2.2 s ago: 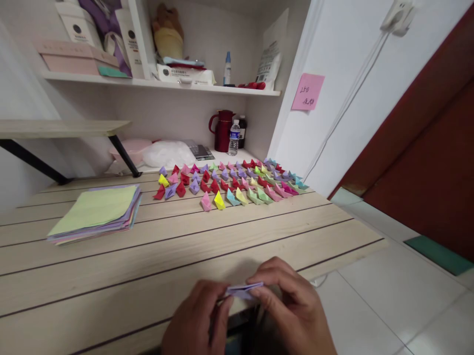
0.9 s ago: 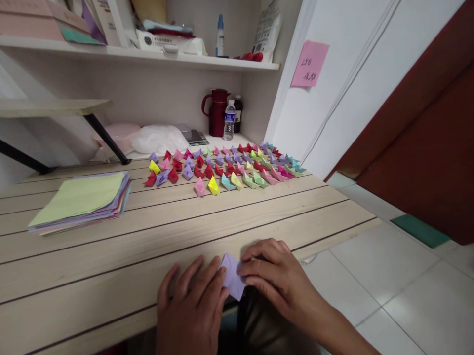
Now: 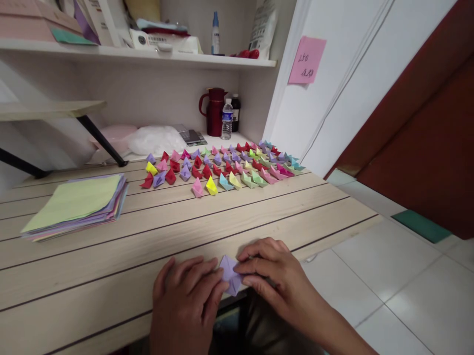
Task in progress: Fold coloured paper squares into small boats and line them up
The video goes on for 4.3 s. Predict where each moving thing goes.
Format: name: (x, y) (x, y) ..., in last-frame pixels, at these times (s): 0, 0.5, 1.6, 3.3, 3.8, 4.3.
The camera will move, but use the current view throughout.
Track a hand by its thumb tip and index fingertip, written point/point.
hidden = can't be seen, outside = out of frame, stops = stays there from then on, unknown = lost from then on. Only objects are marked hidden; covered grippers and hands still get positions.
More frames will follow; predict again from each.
lilac folded paper: (230, 275) (232, 279) (229, 278) (249, 305) (250, 290) (249, 290)
left hand: (219, 285)/(225, 274) (221, 287)/(224, 276) (212, 274)/(215, 278) (221, 312)/(216, 278) unknown
right hand: (245, 276)/(236, 274) (245, 270)/(236, 272) (237, 259)/(241, 267) (245, 301)/(235, 302) (246, 301)/(245, 293) (247, 298)/(238, 285)

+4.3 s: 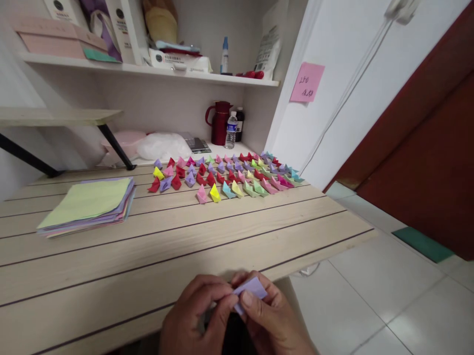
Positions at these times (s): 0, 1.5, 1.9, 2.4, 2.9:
lilac folded paper: (250, 292) (228, 290) (225, 279) stops
right hand: (249, 299)/(240, 288) (243, 294)/(233, 287) (241, 285)/(235, 287) (229, 273)/(236, 282) (228, 272)/(237, 282)

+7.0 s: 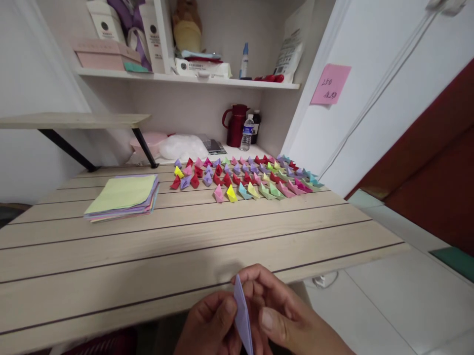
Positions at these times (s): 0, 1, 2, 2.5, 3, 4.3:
lilac folded paper: (243, 316) (246, 324) (243, 326) (250, 326) (245, 291) (252, 298)
right hand: (260, 311)/(237, 288) (247, 303)/(242, 310) (244, 325)/(232, 298) (239, 322)/(239, 304) (253, 290)/(248, 296) (271, 288)/(253, 276)

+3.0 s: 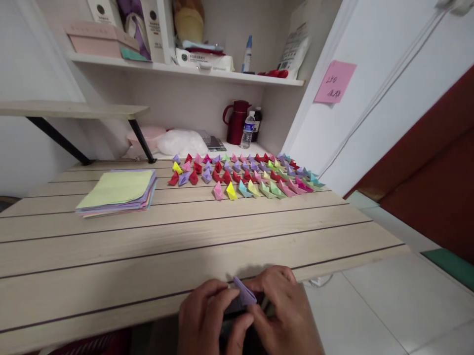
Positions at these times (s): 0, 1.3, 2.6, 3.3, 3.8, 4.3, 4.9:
lilac folded paper: (245, 293) (252, 300) (251, 275) (252, 276) (248, 278) (261, 240) (211, 203)
right hand: (253, 292)/(248, 298) (272, 290)/(254, 277) (271, 303)/(257, 274) (278, 304)/(256, 276) (263, 292)/(250, 278) (261, 243)/(265, 246) (218, 199)/(219, 208)

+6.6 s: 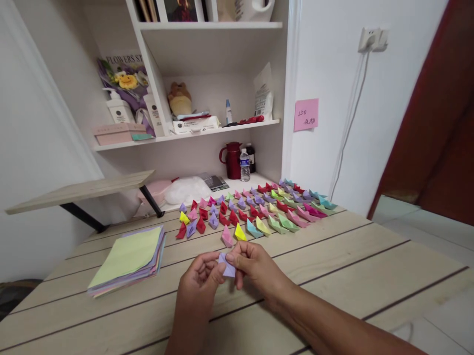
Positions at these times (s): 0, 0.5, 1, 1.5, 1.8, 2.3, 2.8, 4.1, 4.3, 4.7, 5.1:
lilac folded paper: (227, 264) (224, 268) (221, 269) (225, 265) (229, 262) (266, 291) (270, 301) (256, 327) (260, 325) (269, 325) (267, 327)
left hand: (226, 263)/(222, 257) (222, 264)/(221, 275) (220, 262)/(219, 271) (207, 258)/(211, 264) (211, 278)/(215, 281) (253, 334)/(258, 336) (263, 328)/(260, 326) (246, 326)/outside (254, 327)/(250, 338) (263, 327)/(261, 331) (262, 327)/(266, 335)
right hand: (224, 252)/(234, 264) (220, 259)/(230, 269) (221, 264)/(225, 269) (218, 267)/(224, 276) (223, 255)/(228, 269) (267, 294)/(265, 312) (271, 301)/(268, 321) (263, 331)/(257, 297) (273, 329)/(266, 293) (279, 324)/(278, 316) (280, 324)/(275, 319)

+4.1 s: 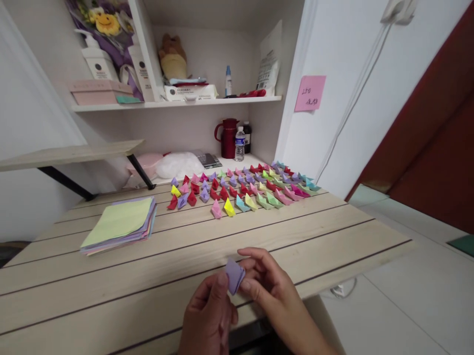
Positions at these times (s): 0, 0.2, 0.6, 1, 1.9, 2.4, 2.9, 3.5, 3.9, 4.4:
lilac folded paper: (235, 277) (238, 276) (246, 276) (244, 277) (242, 278) (237, 277) (243, 277) (241, 275) (243, 275) (245, 274)
left hand: (226, 276)/(226, 300) (233, 276)/(229, 285) (240, 276)/(238, 280) (239, 276)/(242, 283) (229, 286)/(228, 288) (234, 280)/(232, 280) (236, 292)/(243, 283) (238, 282)/(238, 279) (239, 289)/(242, 278) (238, 285)/(240, 279)
right hand: (240, 280)/(238, 256) (249, 278)/(246, 253) (254, 274)/(254, 269) (255, 274)/(251, 272) (245, 276)/(244, 282) (238, 274)/(232, 280) (247, 285)/(236, 264) (248, 278)/(239, 257) stops

